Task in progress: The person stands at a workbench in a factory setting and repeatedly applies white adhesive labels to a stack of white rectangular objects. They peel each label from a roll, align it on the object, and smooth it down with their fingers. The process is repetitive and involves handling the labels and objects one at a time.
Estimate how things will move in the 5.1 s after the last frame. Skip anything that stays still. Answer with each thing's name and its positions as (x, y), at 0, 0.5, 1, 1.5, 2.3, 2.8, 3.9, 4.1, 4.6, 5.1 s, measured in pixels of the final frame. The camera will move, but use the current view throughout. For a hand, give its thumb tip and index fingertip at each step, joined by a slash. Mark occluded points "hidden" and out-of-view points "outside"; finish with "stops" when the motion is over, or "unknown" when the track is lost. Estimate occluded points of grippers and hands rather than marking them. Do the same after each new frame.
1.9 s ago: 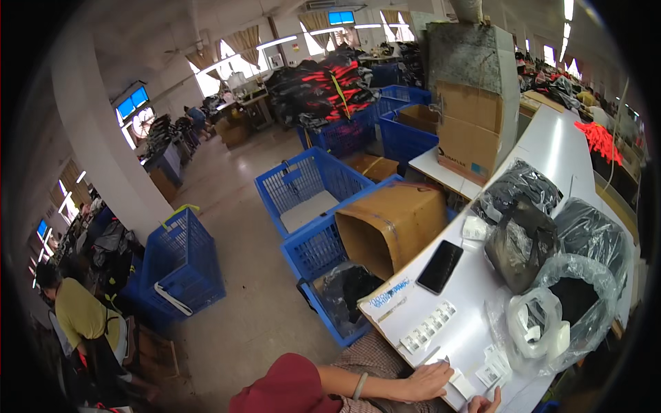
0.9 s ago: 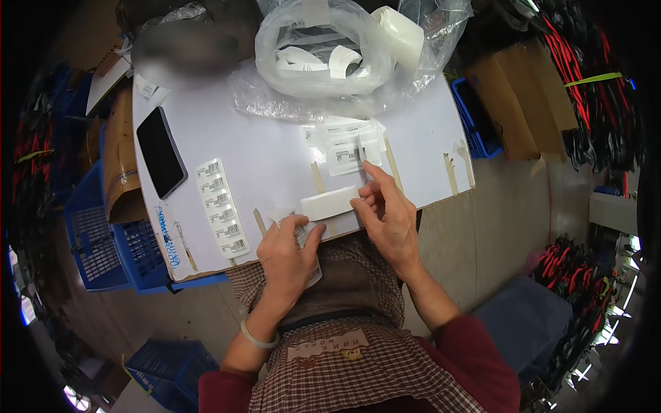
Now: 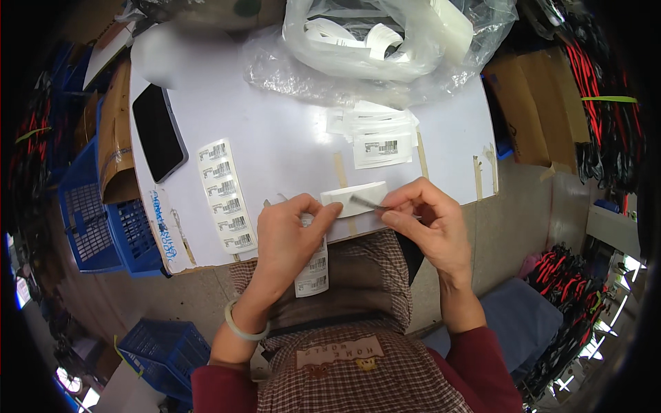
strip of barcode labels: (311, 263) (315, 267) (314, 265) (291, 192) (325, 261) (332, 270) (304, 251) (304, 252) (295, 234) (320, 200)
white barcode label: (367, 202) (352, 203) (350, 200) (360, 148) (377, 153) (377, 153) (377, 153) (377, 153) hidden hidden
white barcode label: hidden hidden hidden hidden (304, 224) (314, 240) (348, 200) (347, 200) (380, 164) (380, 157)
left hand: (333, 206)/(320, 219) (332, 205)/(319, 218) (338, 199)/(319, 215) (346, 147)/(320, 138) (319, 253)/(307, 193) (317, 244)/(319, 232) (329, 203)/(317, 218) (328, 202)/(318, 218) (332, 166)/(312, 190) (347, 145)/(342, 162)
right hand: (385, 217)/(390, 205) (369, 199)/(377, 200) (364, 194)/(371, 193) (376, 142)/(404, 145) (336, 237)/(331, 193) (341, 245)/(339, 218) (364, 195)/(370, 197) (361, 196)/(369, 197) (393, 163)/(398, 167) (363, 178)/(377, 165)

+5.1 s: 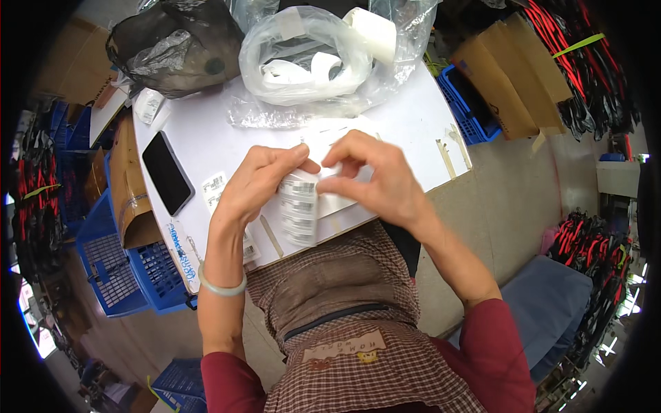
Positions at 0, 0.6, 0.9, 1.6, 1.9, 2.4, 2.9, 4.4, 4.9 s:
strip of barcode labels: (299, 206) (282, 260) (294, 249) (299, 248) (290, 222) (305, 212) (289, 253) (297, 193) (292, 210)
white barcode label: (299, 187) (343, 173) (331, 203) (332, 202) (343, 162) (343, 160) (343, 159) hidden hidden
white barcode label: hidden hidden hidden hidden hidden (305, 192) (351, 173) (331, 163) (341, 160)
left hand: (311, 159)/(314, 174) (294, 238)/(292, 228) (302, 214)/(304, 222) (323, 201)/(306, 221) (318, 166)/(299, 187) (306, 174)/(312, 166) (297, 234)/(294, 232) (322, 166)/(300, 175) (299, 213)/(300, 178)
right hand: (327, 181)/(336, 169) (361, 177)/(364, 170) (342, 195)/(349, 195) (340, 194)/(349, 193) (352, 154)/(360, 153) (323, 192)/(327, 177) (361, 185)/(363, 179) (342, 158)/(361, 148) (316, 208)/(312, 189)

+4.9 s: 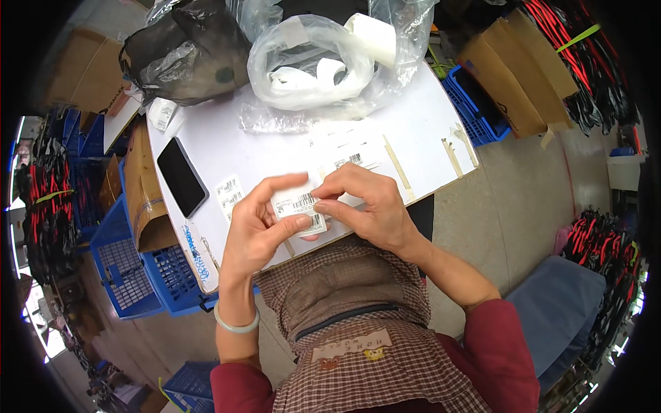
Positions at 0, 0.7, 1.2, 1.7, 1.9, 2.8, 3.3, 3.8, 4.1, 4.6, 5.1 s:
strip of barcode labels: (301, 212) (305, 230) (292, 259) (316, 240) (316, 241) (293, 167) (305, 200) (301, 242) (311, 235) (317, 239) (266, 171)
white barcode label: (295, 203) (299, 224) (359, 168) (338, 205) (338, 206) (344, 168) (352, 161) (352, 161) (352, 161) (352, 161) hidden
white barcode label: hidden hidden hidden hidden hidden hidden (308, 198) (357, 183) (340, 204) (343, 203) (346, 169)
left hand: (307, 214)/(307, 181) (304, 227)/(304, 214) (301, 245)/(298, 241) (325, 211)/(319, 227) (325, 211)/(320, 227) (340, 172)/(319, 183) (312, 200)/(315, 180) (304, 228)/(306, 233) (326, 212)/(322, 228) (331, 206)/(320, 227) (332, 169)/(312, 191)
right hand: (323, 209)/(318, 191) (320, 225)/(320, 210) (372, 180)/(377, 176) (349, 197)/(359, 196) (349, 197)/(358, 195) (352, 157)/(371, 154) (325, 201)/(321, 186) (371, 188)/(376, 188) (352, 195)/(360, 198) (350, 194)/(358, 196) (356, 163)/(365, 164)

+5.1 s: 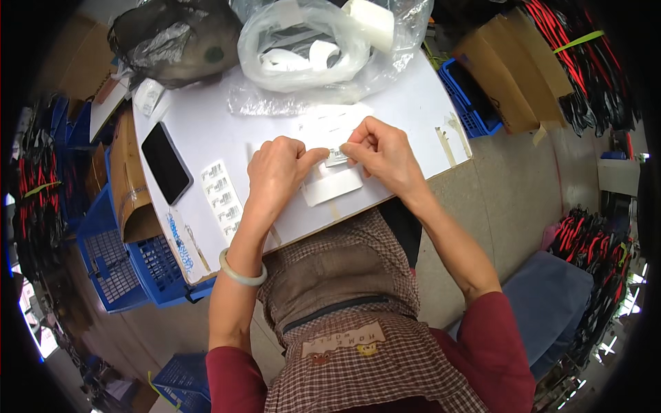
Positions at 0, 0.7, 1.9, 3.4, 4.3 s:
strip of barcode labels: (254, 155) (284, 132) hidden hidden hidden
strip of barcode labels: (222, 200) (222, 200) (233, 209) (295, 276) (327, 257)
white barcode label: (337, 156) (356, 149) (348, 151) stops
white barcode label: hidden hidden hidden (299, 256) (326, 243)
left hand: (323, 155)/(301, 177) (342, 156)/(336, 159) (229, 225)/(224, 217) (307, 265)/(313, 259) (333, 248)/(325, 237)
right hand: (348, 149)/(357, 150) (361, 140)/(361, 157) (250, 233)/(234, 217) (301, 249)/(310, 250) (350, 232)/(354, 220)

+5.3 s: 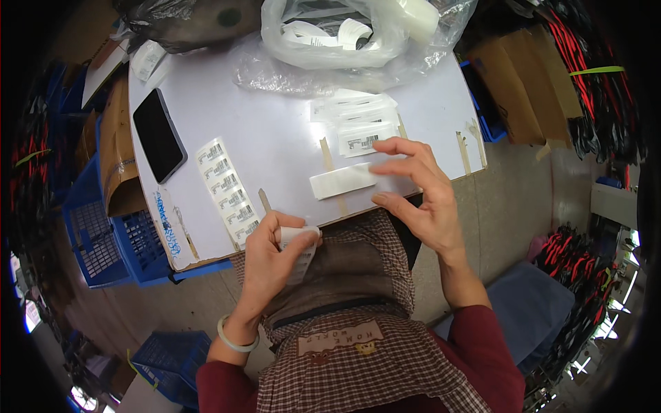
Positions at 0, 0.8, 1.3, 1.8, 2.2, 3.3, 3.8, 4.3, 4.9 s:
strip of barcode labels: (299, 253) (297, 226) (294, 252) (293, 252) (290, 252) (306, 213) (273, 253) (294, 244) (296, 238)
white barcode label: (362, 167) (358, 137) (339, 193) (339, 191) (339, 191) (359, 138) stops
white barcode label: hidden hidden hidden hidden hidden (314, 177) (348, 187) (339, 190) (344, 184)
left hand: (312, 232)/(306, 220) (322, 213)/(306, 208) (319, 195)/(313, 210) (321, 196)/(315, 213) (323, 194)/(315, 214) (314, 193)/(313, 159) (294, 218)/(293, 212) (321, 193)/(309, 208) (326, 175)/(308, 197)
right hand: (374, 203)/(368, 175) (383, 194)/(371, 155) (353, 189)/(361, 187) (352, 184)/(358, 184) (352, 183)/(358, 184) (330, 190)/(332, 168) (365, 188)/(367, 184) (352, 183)/(358, 184) (364, 170)/(368, 169)

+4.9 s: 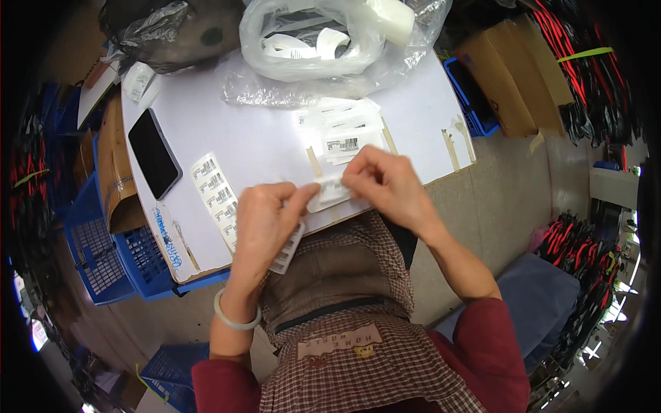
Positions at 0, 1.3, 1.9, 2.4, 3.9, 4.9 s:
strip of barcode labels: (288, 247) (272, 256) (288, 245) (292, 244) (288, 241) (290, 237)
white barcode label: (330, 191) (346, 148) (346, 148) (346, 148) hidden hidden
white barcode label: hidden (350, 176) (325, 197) (325, 196) (346, 148) (346, 148)
left hand: (313, 184)/(297, 206) (286, 232)/(278, 223) (310, 202)/(302, 216) (316, 190)/(301, 210) (299, 212)/(295, 218) (311, 184)/(297, 209)
right hand: (349, 176)/(353, 175) (359, 184)/(365, 180) (337, 189)/(343, 188) (338, 184)/(345, 183) (346, 189)/(351, 189) (347, 174)/(352, 175)

